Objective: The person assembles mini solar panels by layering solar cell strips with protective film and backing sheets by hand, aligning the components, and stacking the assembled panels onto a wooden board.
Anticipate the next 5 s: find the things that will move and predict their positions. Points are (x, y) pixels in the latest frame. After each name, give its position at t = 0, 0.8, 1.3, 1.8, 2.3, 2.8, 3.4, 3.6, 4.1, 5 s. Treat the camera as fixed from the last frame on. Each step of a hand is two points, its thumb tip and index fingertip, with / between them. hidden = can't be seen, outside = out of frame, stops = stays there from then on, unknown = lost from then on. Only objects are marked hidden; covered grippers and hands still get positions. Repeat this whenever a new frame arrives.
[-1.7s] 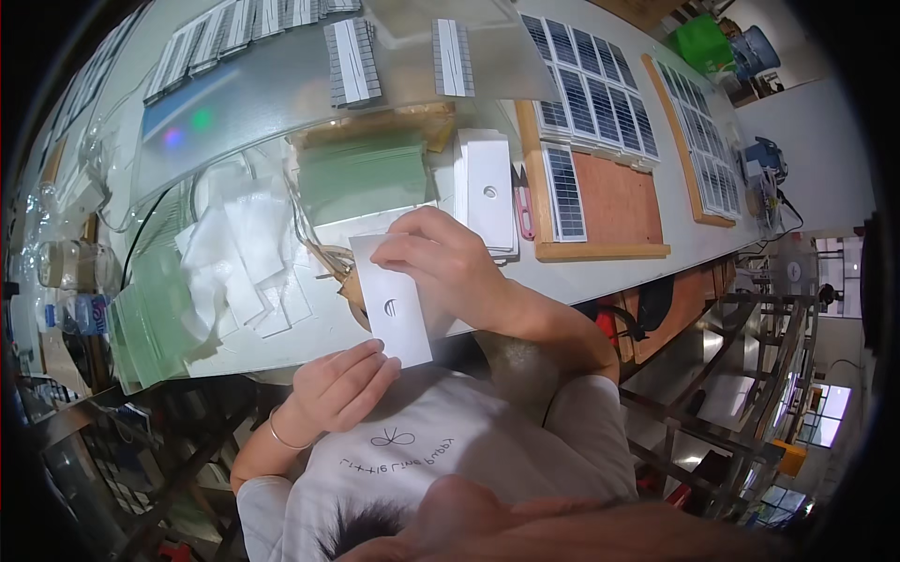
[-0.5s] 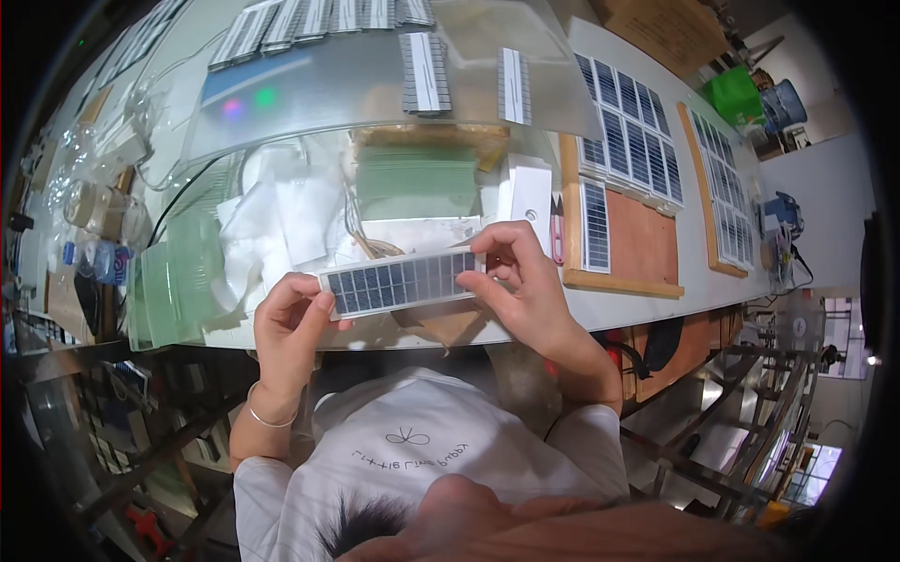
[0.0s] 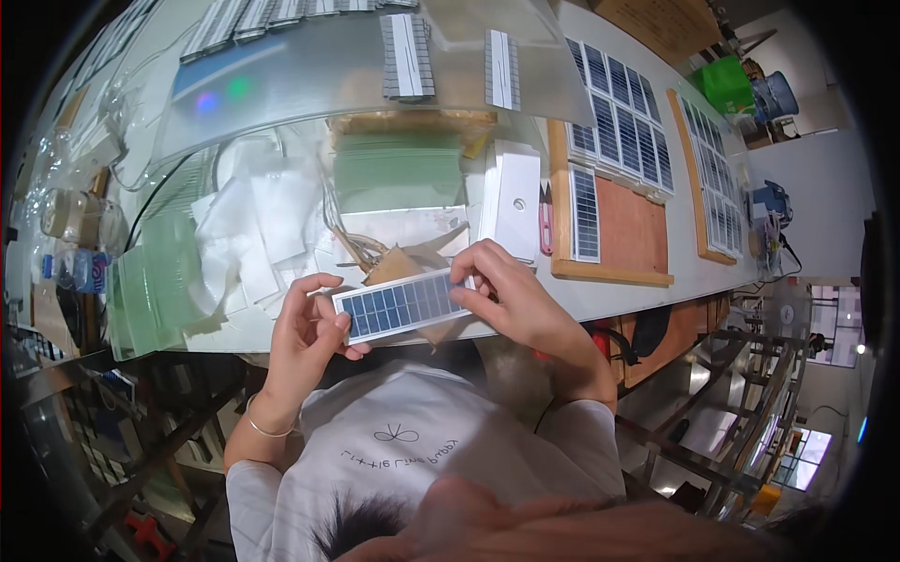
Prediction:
mini solar panel with white backing: (402, 305) (415, 341) (605, 216) (595, 213) stops
solar cell strip: (502, 69) (502, 69) (502, 69) (502, 69) (502, 69) (502, 69) (502, 69) (502, 69) (503, 70) (417, 289)
translucent film strip: hidden hidden hidden hidden (309, 300) (394, 281) (419, 291) (419, 292) (417, 288) hidden
left hand: (341, 318)/(332, 277) (340, 334)/(295, 290) (295, 295)/(296, 267) (304, 295)/(304, 285) (282, 294)/(297, 293) (411, 357)/(438, 338) (410, 364)/(415, 356) (413, 366)/(417, 358) (418, 368)/(422, 356) (398, 381)/(420, 379)
right hand: (456, 296)/(460, 277) (454, 359)/(437, 315) (597, 222)/(603, 208) (585, 200)/(606, 178) (420, 148)/(417, 92) (424, 273)/(420, 255) (435, 239)/(435, 229) (434, 241)/(434, 226) (498, 56)/(508, 20) (417, 270)/(399, 214)

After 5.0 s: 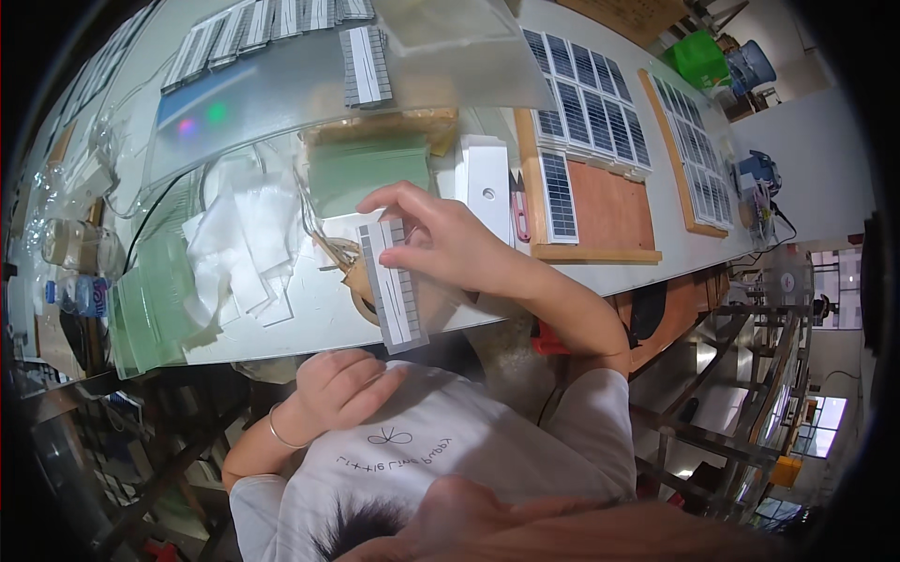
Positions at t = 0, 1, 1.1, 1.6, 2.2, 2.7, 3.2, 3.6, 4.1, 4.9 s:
solar cell strip: (392, 284) (390, 283) (390, 285) (388, 286) hidden hidden (357, 275) (358, 276) (362, 277) (387, 301)
white backing sheet with hole: (488, 194) (488, 194) (488, 194) (488, 194) (394, 286) (393, 288) hidden hidden hidden hidden
left hand: (385, 377)/(403, 371) (387, 356)/(405, 346) (387, 357)/(403, 346) (380, 357)/(387, 356) (381, 355)/(393, 348) (378, 366)/(385, 360) (293, 296)/(295, 289) (296, 299)/(296, 293) (296, 300)/(295, 293) (331, 321)/(320, 285)
right hand: (390, 265)/(368, 214) (493, 160)/(494, 129) (490, 166)/(489, 137) (497, 211)/(475, 177) (398, 250)/(386, 239) (412, 253)/(389, 250) (411, 267)/(416, 230) (414, 268)/(422, 232) (422, 267)/(425, 231) (431, 292)/(424, 263)

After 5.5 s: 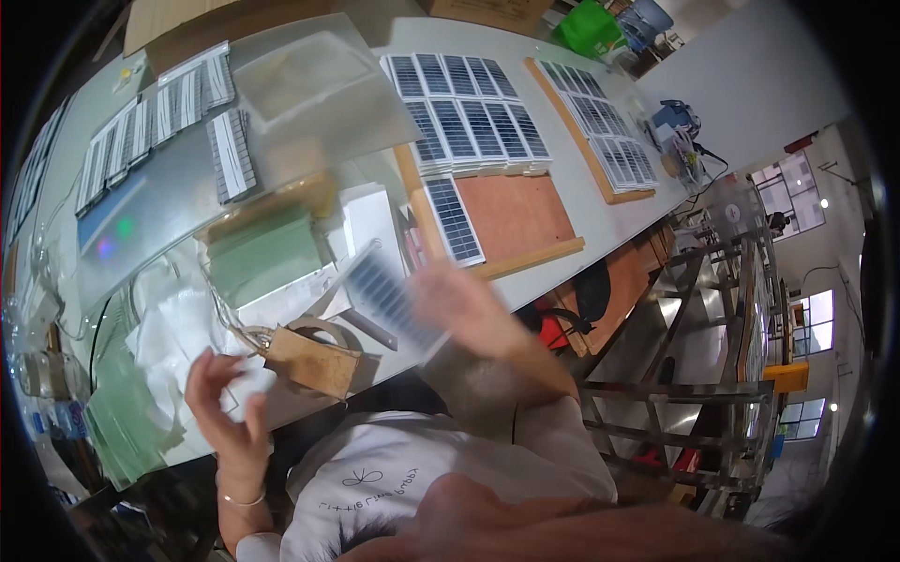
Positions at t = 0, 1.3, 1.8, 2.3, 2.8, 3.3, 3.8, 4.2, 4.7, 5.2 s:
solar cell strip: (392, 298) (450, 221) stops
solar cell strip: hidden (230, 155) (230, 155) (230, 155) (230, 155) (230, 130) (308, 358) stops
translucent film strip: hidden (241, 382) (307, 355) (310, 357) (311, 360) (311, 360) hidden hidden hidden hidden
left hand: (256, 387)/(208, 348) (234, 403)/(233, 395) (332, 407)/(340, 390) (329, 424)/(333, 409) (338, 417)/(332, 409) (326, 430)/(319, 428) (330, 426)/(335, 420) (335, 426)/(334, 412) (332, 424)/(330, 415) (326, 415)/(334, 405)
right hand: (416, 313)/(409, 284) (301, 290)/(262, 241) (308, 326)/(308, 319) (307, 313)/(307, 301) (247, 158)/(247, 104) (226, 105)/(228, 76) (286, 331)/(273, 305) (288, 328)/(275, 304) (285, 332)/(272, 307) (315, 279)/(306, 251)

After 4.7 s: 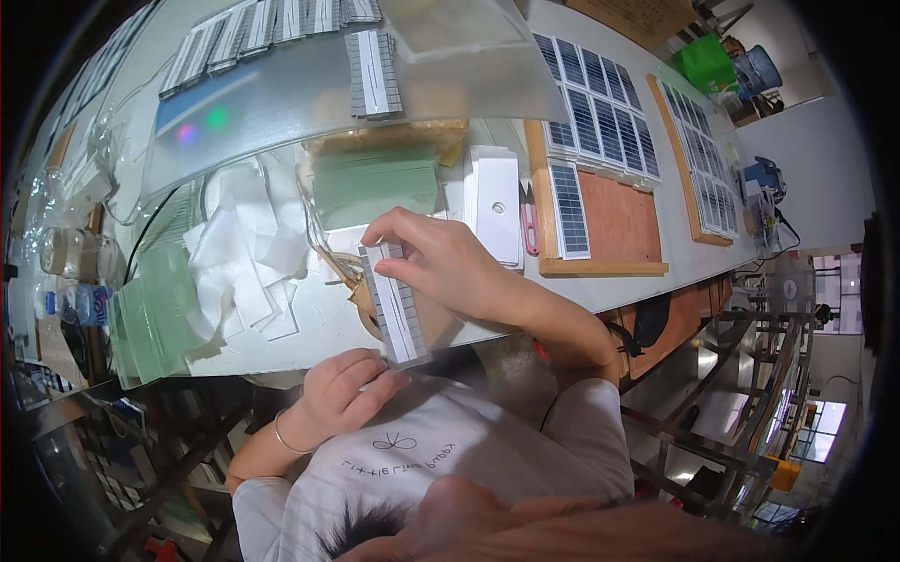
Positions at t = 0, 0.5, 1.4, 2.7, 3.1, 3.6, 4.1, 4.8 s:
white backing sheet with hole: (498, 208) (498, 208) (492, 212) (395, 305) (380, 332) (407, 309) stops
left hand: (395, 378)/(402, 369) (393, 367)/(408, 359) (396, 369)/(409, 359) (387, 369)/(401, 363) (335, 376)/(342, 368) (381, 380)/(401, 374) (396, 375)/(415, 364) (393, 377)/(412, 368)
right hand: (381, 270)/(373, 241) (433, 225)/(433, 193) (506, 203)/(491, 172) (399, 263)/(391, 256) (430, 272)/(408, 265) (443, 264)/(424, 255) (440, 240)/(424, 229) (422, 249)/(424, 234)

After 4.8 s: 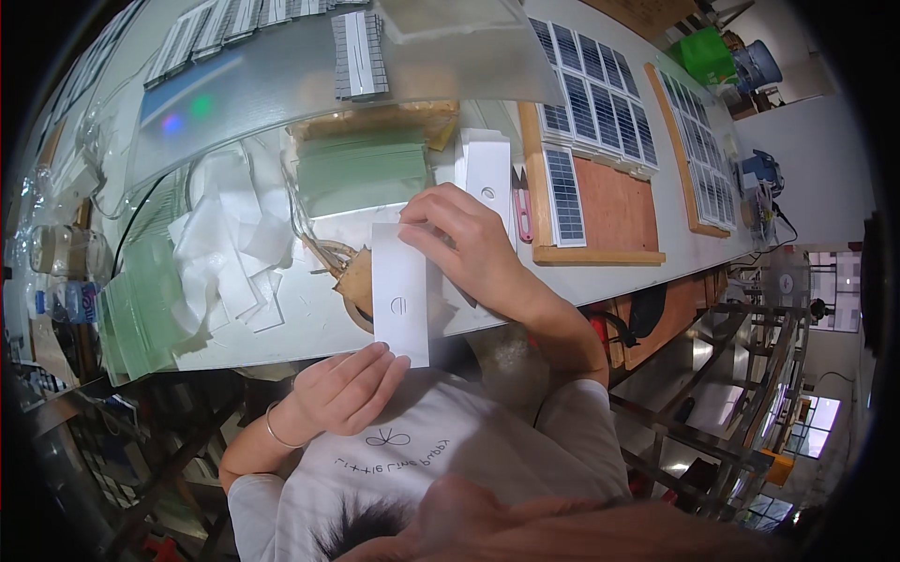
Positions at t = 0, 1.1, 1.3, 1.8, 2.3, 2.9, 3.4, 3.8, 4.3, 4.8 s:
solar cell strip: hidden (349, 308) (358, 302) (343, 364) (329, 357) (334, 335) (350, 309) (350, 305) (357, 312) (374, 315)
left hand: (381, 370)/(400, 360) (293, 343)/(291, 327) (291, 324)/(290, 296) (275, 354)/(277, 342) (281, 358)/(278, 338) (287, 347)/(283, 324) (298, 328)/(295, 306) (299, 326)/(296, 306) (291, 326)/(290, 319) (311, 328)/(308, 314)
right hand: (410, 236)/(412, 221) (437, 271)/(425, 251) (439, 277)/(435, 238) (426, 322)/(440, 287) (425, 322)/(438, 293) (429, 304)/(441, 275) (439, 285)/(446, 268) (439, 283)/(444, 266) (438, 294)/(446, 273) (447, 296)/(447, 283)

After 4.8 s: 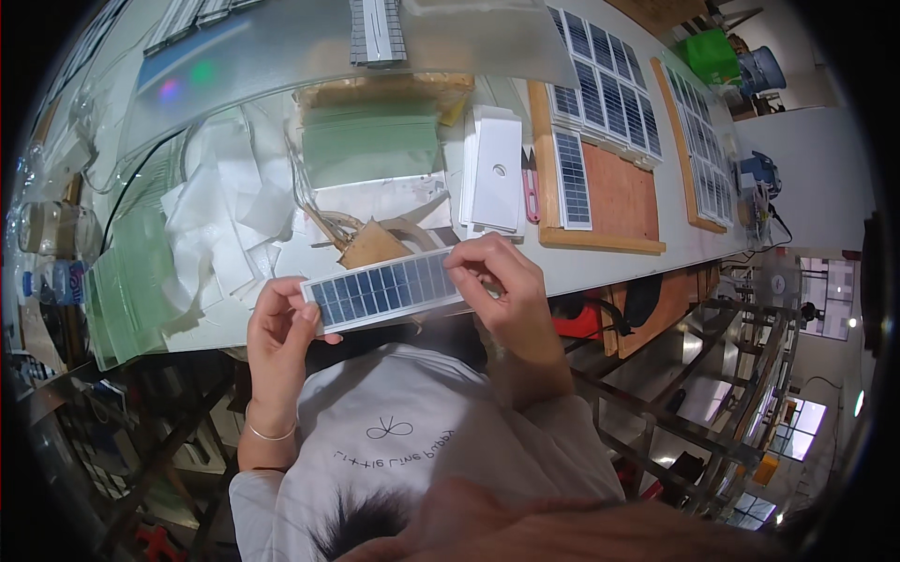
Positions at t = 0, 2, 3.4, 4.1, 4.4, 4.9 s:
solar cell strip: (384, 288) hidden (602, 189) stops
small clear glass plate: hidden hidden (354, 155) (395, 278) (400, 338) (400, 338)
left hand: (310, 304)/(308, 289) (391, 367)/(422, 389) (263, 267)/(249, 235) (276, 247)/(276, 247) (276, 276)/(240, 258) (285, 277)/(264, 266)
right hand: (455, 273)/(456, 259) (495, 307)/(492, 308) (359, 170)/(341, 140) (383, 254)/(365, 196) (308, 254)/(315, 233) (312, 291)/(310, 243)

